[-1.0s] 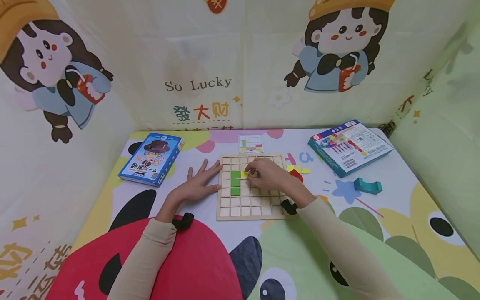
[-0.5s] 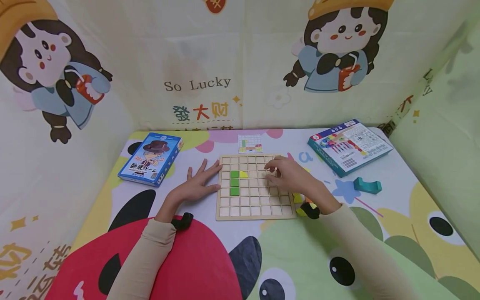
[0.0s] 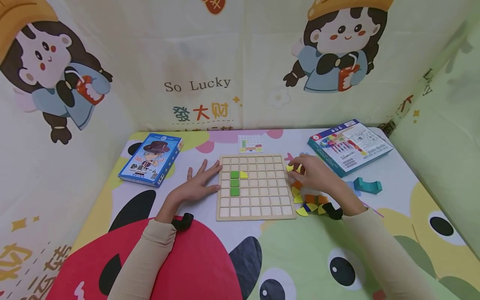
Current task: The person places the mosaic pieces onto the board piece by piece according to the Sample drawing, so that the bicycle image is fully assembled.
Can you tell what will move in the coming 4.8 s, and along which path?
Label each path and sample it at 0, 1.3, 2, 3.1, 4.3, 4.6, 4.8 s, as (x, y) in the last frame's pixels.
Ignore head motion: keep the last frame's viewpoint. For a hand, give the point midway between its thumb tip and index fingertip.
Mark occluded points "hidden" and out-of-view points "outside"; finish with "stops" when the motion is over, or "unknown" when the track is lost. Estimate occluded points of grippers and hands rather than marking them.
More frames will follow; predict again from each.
yellow quarter-circle mosaic piece: hidden (305, 170) (304, 169) (267, 193) (236, 209) stops
right hand: (290, 172) (305, 173) (305, 173) (266, 198) (234, 215) stops

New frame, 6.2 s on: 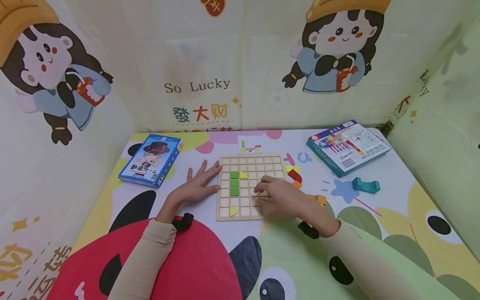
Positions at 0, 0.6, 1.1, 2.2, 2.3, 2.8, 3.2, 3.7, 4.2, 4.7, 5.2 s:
yellow quarter-circle mosaic piece: (294, 191) (294, 191) (294, 191) (295, 191) (295, 192) (295, 192) (295, 191) (291, 191) (271, 192) (252, 196) (234, 199)
right hand: (255, 201) (290, 194) (296, 194) (296, 195) (296, 195) (296, 196) (297, 195) (294, 194) (273, 196) (253, 200) (235, 203)

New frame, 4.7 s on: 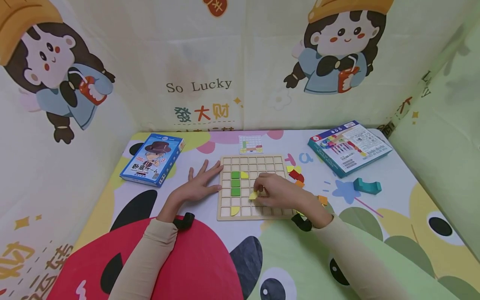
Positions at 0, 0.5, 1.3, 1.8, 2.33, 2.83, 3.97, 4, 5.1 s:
yellow quarter-circle mosaic piece: (253, 196) (235, 199) (225, 202) stops
right hand: (254, 200) (236, 202) (227, 204) (226, 204) (229, 204) (253, 201) (296, 207) (296, 207) (296, 201)

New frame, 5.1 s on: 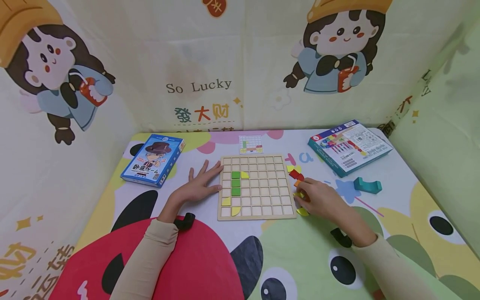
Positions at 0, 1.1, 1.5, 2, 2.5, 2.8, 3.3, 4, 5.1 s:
yellow quarter-circle mosaic piece: (299, 196) (298, 196) (299, 196) (299, 195) (298, 194) (293, 193) (283, 193) (261, 195) (239, 199)
right hand: (296, 200) (297, 202) (297, 202) (297, 202) (296, 199) (292, 198) (281, 198) (259, 200) (236, 204)

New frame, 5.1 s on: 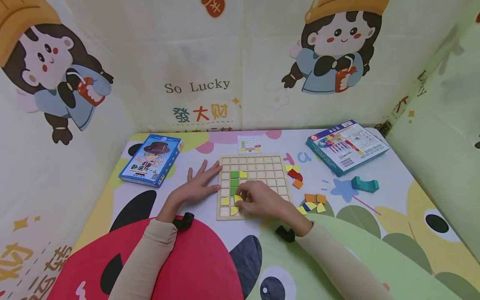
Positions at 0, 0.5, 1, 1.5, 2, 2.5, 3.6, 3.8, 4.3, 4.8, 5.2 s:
right hand: (235, 204) (233, 204) (232, 204) (231, 205) (238, 203) (254, 202) (303, 203) (309, 206) (307, 215) stops

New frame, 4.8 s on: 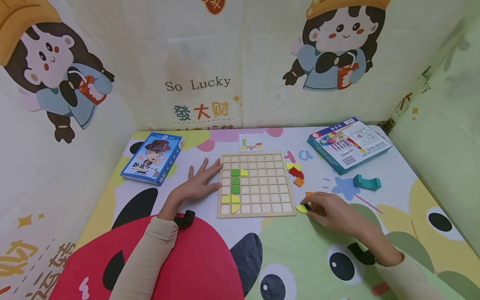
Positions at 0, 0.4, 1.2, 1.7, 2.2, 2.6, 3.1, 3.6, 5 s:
yellow quarter-circle mosaic piece: (301, 208) (301, 209) (302, 209) (301, 207) (289, 207) (276, 206) (258, 205) (241, 207) (225, 207)
right hand: (306, 213) (306, 214) (306, 215) (305, 213) (294, 212) (281, 210) (261, 211) (244, 212) (227, 213)

